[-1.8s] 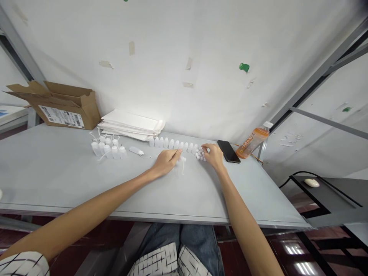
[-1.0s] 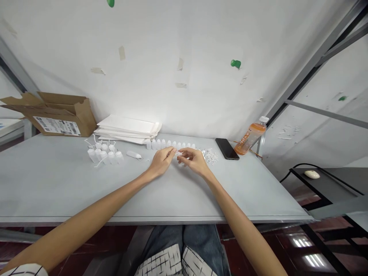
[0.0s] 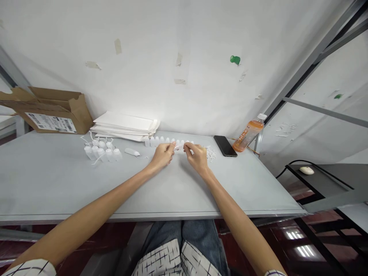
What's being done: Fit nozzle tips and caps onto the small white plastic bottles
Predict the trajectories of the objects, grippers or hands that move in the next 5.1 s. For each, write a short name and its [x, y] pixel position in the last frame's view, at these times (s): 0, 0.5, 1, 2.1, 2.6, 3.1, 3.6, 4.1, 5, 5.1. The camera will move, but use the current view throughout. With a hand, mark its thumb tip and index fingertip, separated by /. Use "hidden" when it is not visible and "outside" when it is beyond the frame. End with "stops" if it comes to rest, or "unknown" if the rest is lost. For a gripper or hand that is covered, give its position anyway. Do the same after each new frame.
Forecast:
left hand: [177, 141]/[174, 152] [177, 140]/[173, 153] [180, 141]/[175, 154] [180, 142]/[176, 155] [178, 141]/[179, 153] [177, 142]/[178, 153] [177, 143]/[178, 154] [179, 144]/[173, 153] [174, 145]/[172, 147] [169, 142]/[167, 145]
right hand: [186, 146]/[182, 149] [180, 150]/[176, 146] [182, 148]/[178, 147] [185, 147]/[179, 150] [211, 136]/[206, 136] [215, 147]/[214, 146] [211, 148]/[208, 149] [213, 142]/[210, 143] [191, 138]/[189, 137] [196, 139]/[194, 138]

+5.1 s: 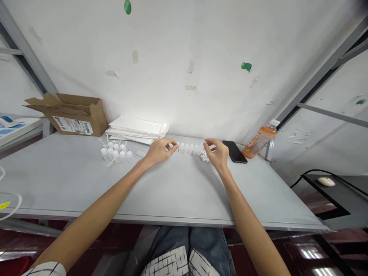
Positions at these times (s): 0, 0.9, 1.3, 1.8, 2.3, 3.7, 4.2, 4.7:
small white plastic bottle: [141, 154] [148, 155] [151, 156] [174, 158] [178, 156] [183, 157] stops
left hand: [179, 146]/[177, 149] [146, 155]/[156, 153] [144, 160]/[155, 158] [169, 159]/[176, 158] [183, 156]/[184, 153] [186, 160]/[181, 162] [188, 161]/[184, 165] [187, 161]/[186, 160]
right hand: [205, 144]/[203, 143] [201, 150]/[198, 149] [200, 148]/[200, 149] [196, 147]/[196, 153] [186, 155]/[183, 158] [188, 155]/[186, 156] [186, 155]/[186, 158] [185, 153]/[188, 160]

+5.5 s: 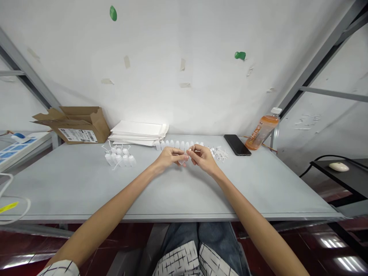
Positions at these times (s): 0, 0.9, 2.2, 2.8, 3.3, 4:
left hand: [189, 157]/[189, 158] [186, 148]/[183, 158] [187, 148]/[182, 150] [188, 153]/[187, 150] [187, 149]/[183, 156] [185, 148]/[180, 156]

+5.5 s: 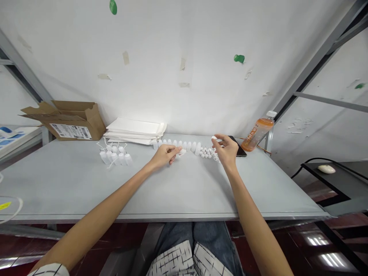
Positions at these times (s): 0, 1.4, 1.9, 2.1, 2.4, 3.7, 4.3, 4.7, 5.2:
left hand: [183, 148]/[172, 158] [184, 148]/[175, 159] [183, 148]/[175, 159] [183, 148]/[174, 158] [183, 150]/[177, 158] [186, 155]/[185, 161] [186, 154]/[182, 161] [185, 152]/[174, 160] [187, 151]/[175, 158]
right hand: [213, 138]/[214, 137] [205, 154]/[205, 155] [204, 157]/[202, 158] [203, 155]/[202, 156] [203, 144]/[205, 154] [188, 160]/[183, 159] [191, 155]/[189, 160] [191, 154]/[189, 158] [193, 150]/[190, 154]

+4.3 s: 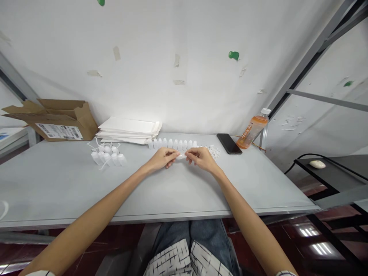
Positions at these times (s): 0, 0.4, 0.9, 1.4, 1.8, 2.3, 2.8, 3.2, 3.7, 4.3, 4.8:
small white plastic bottle: [180, 156] [179, 155] [180, 152] [177, 153] [178, 154] [178, 152] [177, 149] [178, 148] [181, 152] [171, 140] [180, 152]
left hand: [182, 153]/[178, 160] [180, 151]/[170, 160] [182, 150]/[170, 157] [182, 149]/[171, 157] [182, 150]/[170, 157] [181, 149]/[170, 156] [178, 147]/[172, 153] [177, 146]/[173, 153] [179, 153]/[181, 156] [174, 142]/[172, 142] [184, 155]/[181, 150]
right hand: [187, 154]/[185, 159] [187, 153]/[185, 157] [189, 149]/[186, 152] [180, 152]/[178, 150] [181, 152]/[183, 152] [182, 152]/[183, 151] [192, 143]/[192, 143] [218, 143]/[218, 143] [217, 142]/[216, 145] [220, 140]/[217, 145] [221, 139]/[217, 145]

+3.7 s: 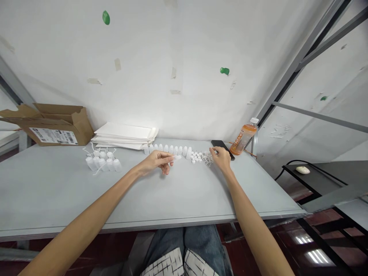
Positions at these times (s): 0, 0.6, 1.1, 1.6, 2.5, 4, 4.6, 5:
small white plastic bottle: [177, 157] [166, 146] [176, 158] [182, 156] hidden hidden hidden hidden
small white plastic bottle: [117, 165] [117, 165] [117, 165] [117, 165] hidden [170, 151] [171, 151] [174, 155]
left hand: [175, 159]/[176, 162] [170, 148]/[168, 148] [179, 161]/[176, 156] [183, 160]/[181, 159] [147, 152]/[148, 151] [174, 146]/[171, 151] [170, 146]/[170, 155] [178, 160]/[178, 157]
right hand: [211, 148]/[210, 151] [214, 147]/[211, 151] [214, 145]/[211, 151] [213, 146]/[210, 153] [212, 148]/[211, 153] [177, 151]/[175, 154] [174, 155]/[174, 155] [179, 153]/[178, 150]

